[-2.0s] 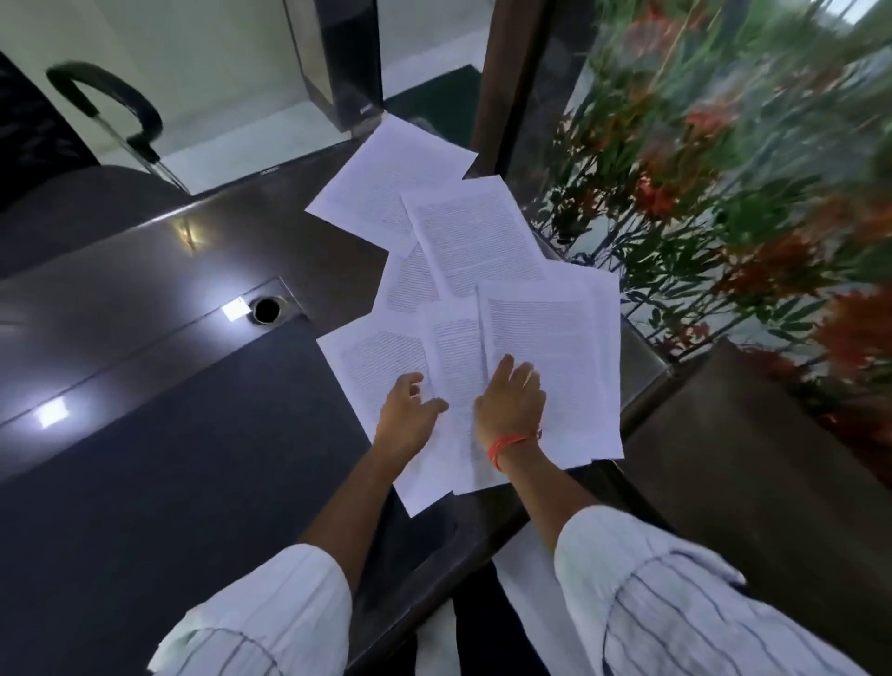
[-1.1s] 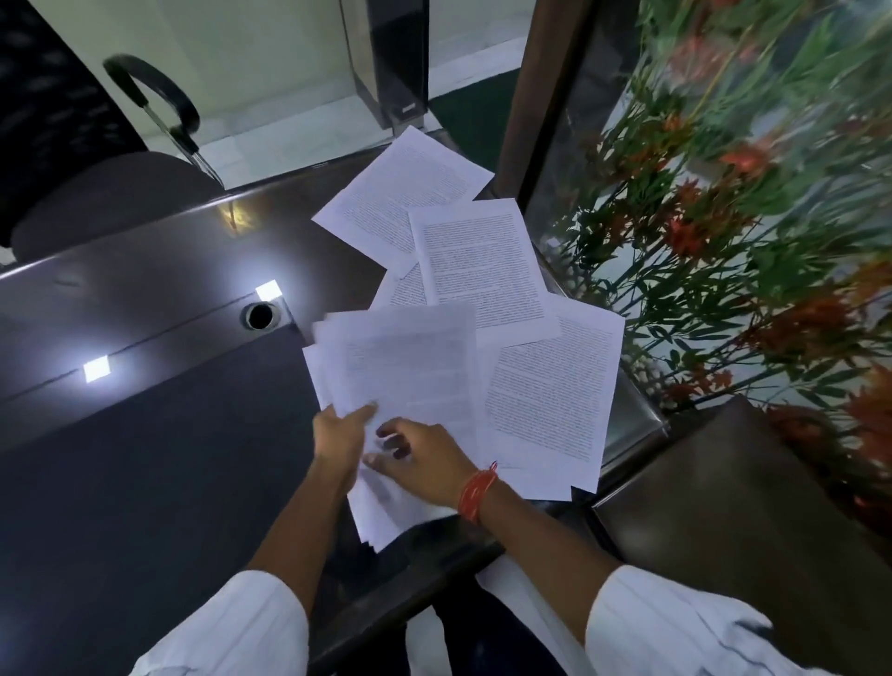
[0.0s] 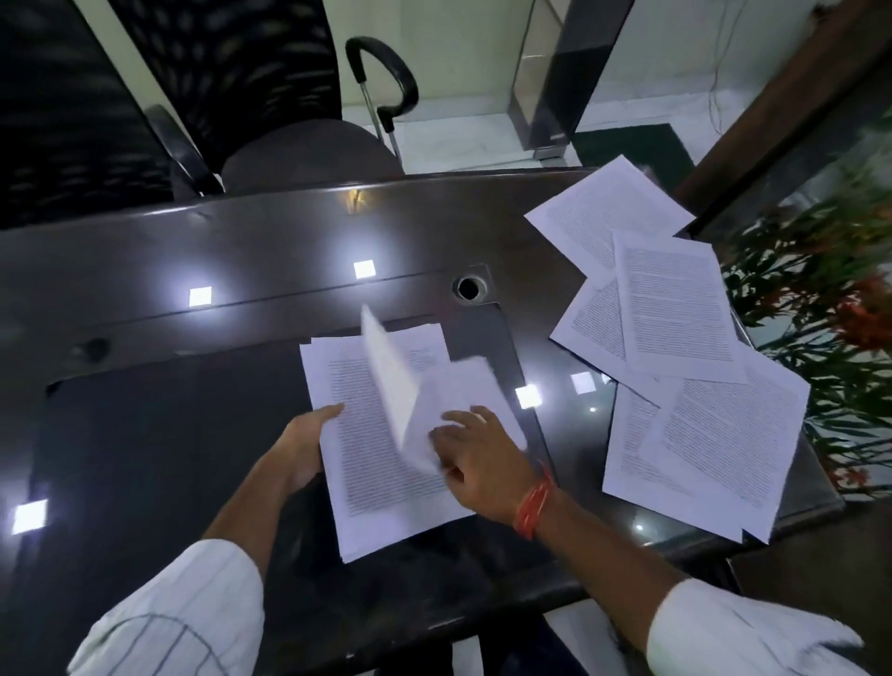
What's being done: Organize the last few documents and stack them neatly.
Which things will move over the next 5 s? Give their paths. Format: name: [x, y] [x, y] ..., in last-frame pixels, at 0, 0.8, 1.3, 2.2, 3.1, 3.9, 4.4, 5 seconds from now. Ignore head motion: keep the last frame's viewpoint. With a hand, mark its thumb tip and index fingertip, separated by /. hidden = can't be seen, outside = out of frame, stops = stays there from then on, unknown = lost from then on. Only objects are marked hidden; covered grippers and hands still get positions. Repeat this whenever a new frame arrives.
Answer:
gathered stack of printed papers: [383, 446] [415, 420] [446, 422] [441, 431] [483, 334] [495, 348] [503, 377] [488, 378]
printed paper sheet: [435, 397] [415, 433] [439, 430] hidden hidden hidden hidden hidden
printed paper sheet: [599, 328] [593, 323] [598, 318] [446, 419] hidden hidden hidden hidden
printed paper sheet: [675, 307] [675, 307] [675, 307] [675, 307] [675, 307] [662, 317] [637, 290] [497, 417]
left hand: [342, 409]/[354, 414] [388, 435]/[387, 417] [416, 436]/[413, 416] [398, 394]/[413, 406] [440, 355]/[432, 316] [472, 366]/[467, 352] [475, 393]/[474, 380] [485, 375]/[470, 380]
right hand: [452, 471]/[445, 466] [563, 359]/[590, 329] [577, 351]/[594, 328] [458, 325]/[455, 322] [566, 338]/[572, 308] [600, 323]/[647, 314] [644, 330]/[640, 318] [522, 353]/[518, 353]

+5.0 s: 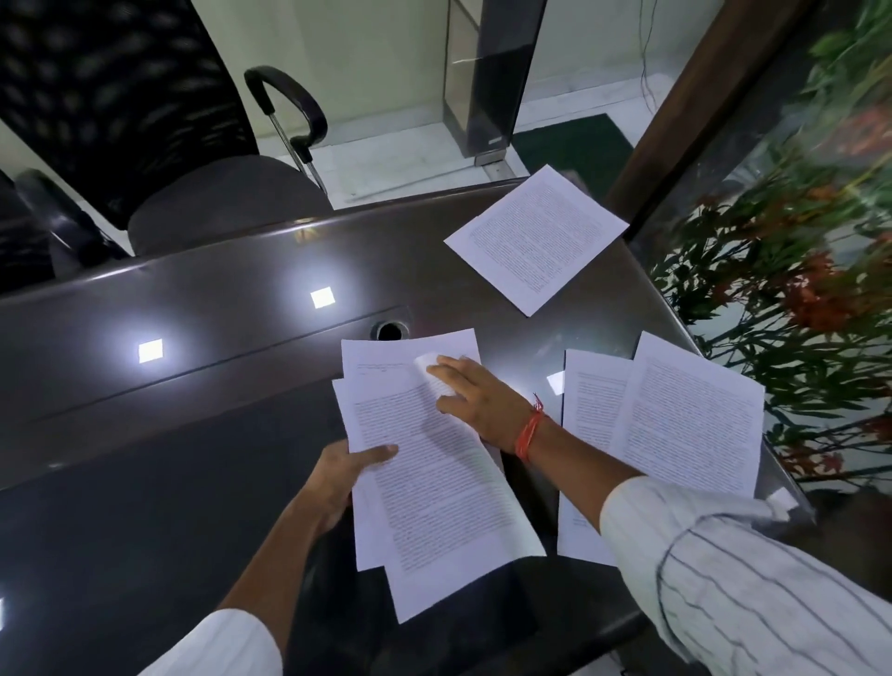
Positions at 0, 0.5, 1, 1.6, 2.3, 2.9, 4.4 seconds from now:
gathered stack of printed papers: [411, 446] [427, 411] [458, 397] [444, 408] [460, 422] [462, 396] [410, 422]
printed paper sheet: [435, 481] [441, 412] [474, 396] [452, 420] [471, 435] hidden hidden
printed paper sheet: [537, 237] [535, 235] [558, 251] [469, 311] [435, 307] [458, 359] hidden
left hand: [404, 447]/[395, 447] [394, 394]/[393, 401] [417, 377]/[418, 381] [373, 349]/[422, 366] [422, 372]/[416, 373] [418, 356]/[417, 366] [388, 472]/[373, 438]
right hand: [454, 402]/[449, 404] [522, 318]/[541, 294] [523, 278]/[523, 273] [418, 310]/[421, 311] [438, 318]/[464, 307] [527, 418]/[535, 417] [474, 449]/[473, 430]

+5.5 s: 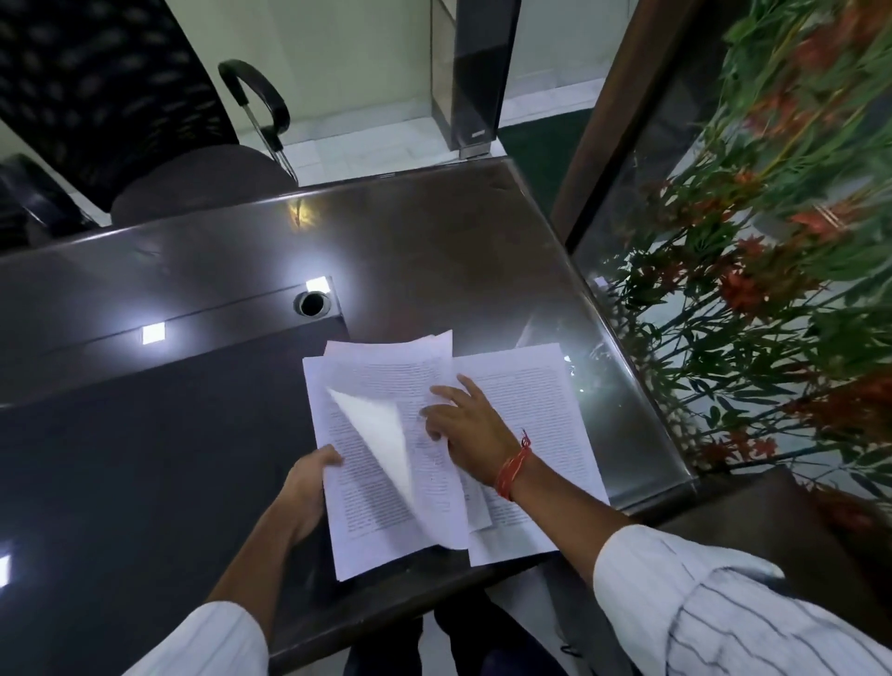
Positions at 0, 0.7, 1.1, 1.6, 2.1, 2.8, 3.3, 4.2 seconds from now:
gathered stack of printed papers: [383, 453] [355, 451] [353, 456] [355, 457] [356, 457] [350, 447] [343, 378] [304, 371]
printed paper sheet: [411, 453] [361, 450] [360, 455] [362, 455] [363, 455] hidden hidden hidden
printed paper sheet: [532, 439] [532, 439] [523, 455] [526, 451] [526, 442] [383, 448] hidden hidden
left hand: [343, 460]/[357, 457] [324, 467]/[326, 455] [319, 470]/[321, 460] [318, 472]/[319, 461] [318, 472]/[321, 461] [305, 422]/[326, 431] [307, 409]/[302, 391] [257, 401]/[244, 361]
right hand: [463, 429]/[441, 438] [478, 425]/[567, 410] [468, 423]/[554, 394] [500, 422]/[580, 400] [513, 421]/[522, 404] [359, 417]/[406, 384] [389, 352]/[409, 336] [360, 374]/[365, 360]

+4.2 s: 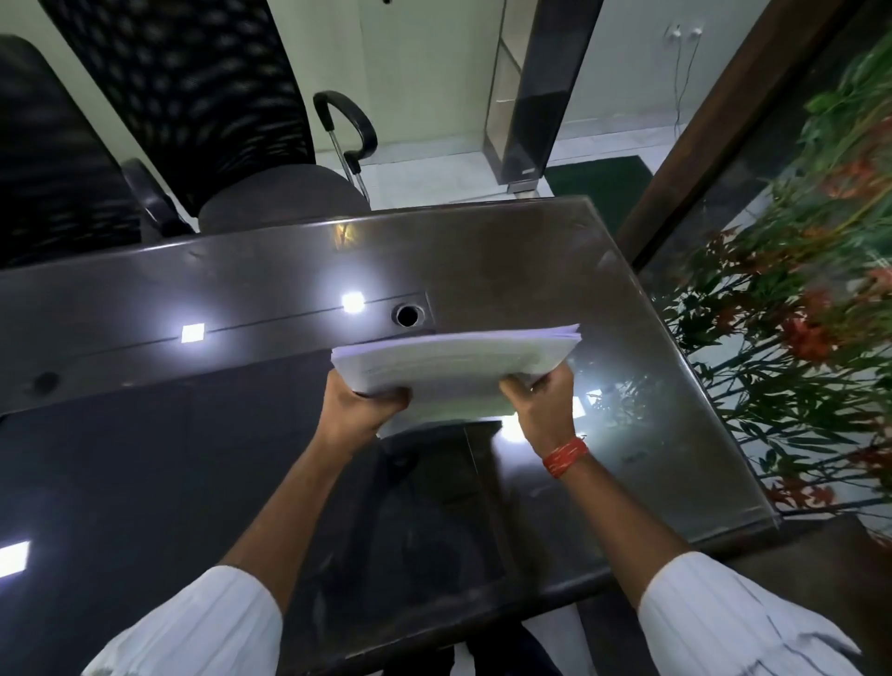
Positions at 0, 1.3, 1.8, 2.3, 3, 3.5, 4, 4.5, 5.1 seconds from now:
gathered stack of printed papers: [453, 374] outside outside outside outside outside outside outside outside
left hand: [413, 397]/[401, 360] outside outside outside outside outside outside outside outside
right hand: [498, 382]/[507, 369] outside outside outside outside outside outside outside outside

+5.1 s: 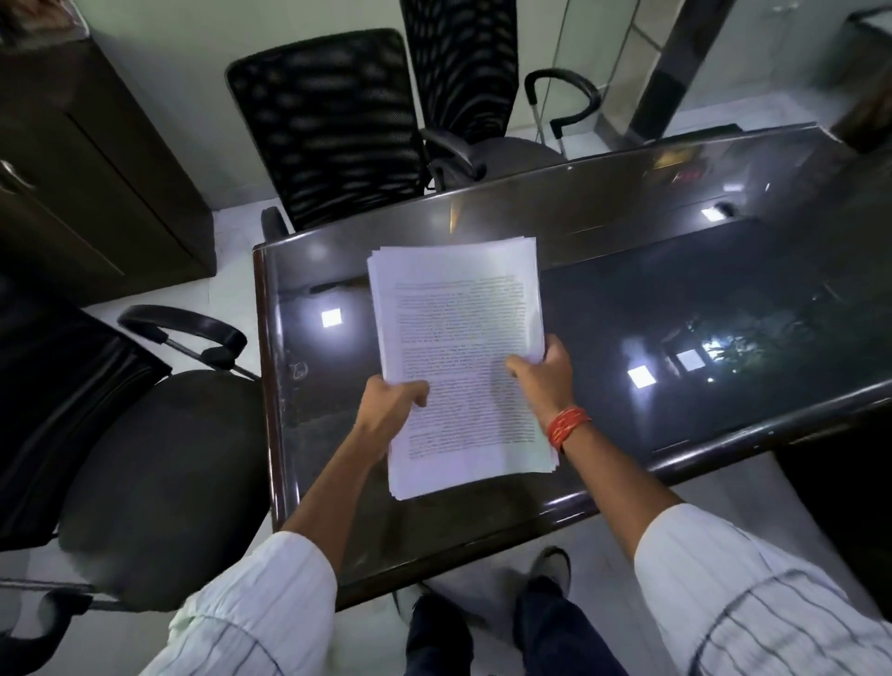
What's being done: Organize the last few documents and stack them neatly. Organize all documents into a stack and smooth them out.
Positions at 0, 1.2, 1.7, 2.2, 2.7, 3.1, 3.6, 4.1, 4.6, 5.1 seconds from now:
gathered stack of printed papers: [463, 362] [766, 231] [774, 240] [768, 256] [720, 292] [720, 290] [699, 307] stops
left hand: [428, 396]/[429, 382] [724, 273]/[723, 252] [738, 282]/[726, 257] [734, 302]/[718, 282] [702, 318]/[688, 316] [766, 338]/[692, 297] [759, 389]/[732, 327] [631, 265]/[606, 264] [665, 301]/[638, 292] [669, 310]/[640, 300]
right hand: [505, 360]/[517, 347] [798, 240]/[788, 230] [788, 260]/[795, 238] [780, 278]/[789, 248] [737, 296]/[733, 290] [715, 277]/[727, 258] [647, 272]/[639, 256] [712, 234]/[691, 238] [741, 261]/[718, 258] [756, 281]/[732, 274]

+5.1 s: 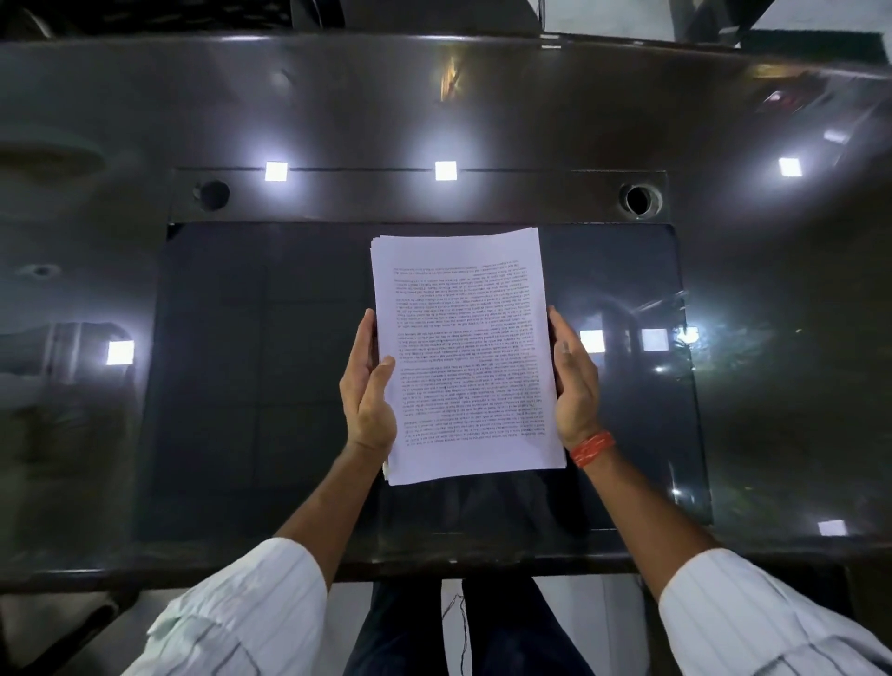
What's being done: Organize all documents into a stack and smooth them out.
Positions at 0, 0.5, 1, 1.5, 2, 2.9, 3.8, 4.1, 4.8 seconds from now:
left hand: [390, 354]/[375, 319] [417, 411]/[380, 369] [453, 302]/[434, 257] [451, 298]/[427, 254] [453, 315]/[428, 271] [423, 269]/[404, 231] [430, 277]/[411, 244] [458, 395]/[422, 346] [458, 404]/[427, 352]
right hand: [555, 346]/[548, 316] [540, 399]/[557, 356] [466, 293]/[481, 252] [482, 299]/[506, 258] [490, 382]/[521, 331] [457, 272]/[467, 233] [492, 361]/[527, 312] [498, 376]/[531, 327] [509, 443]/[540, 386]

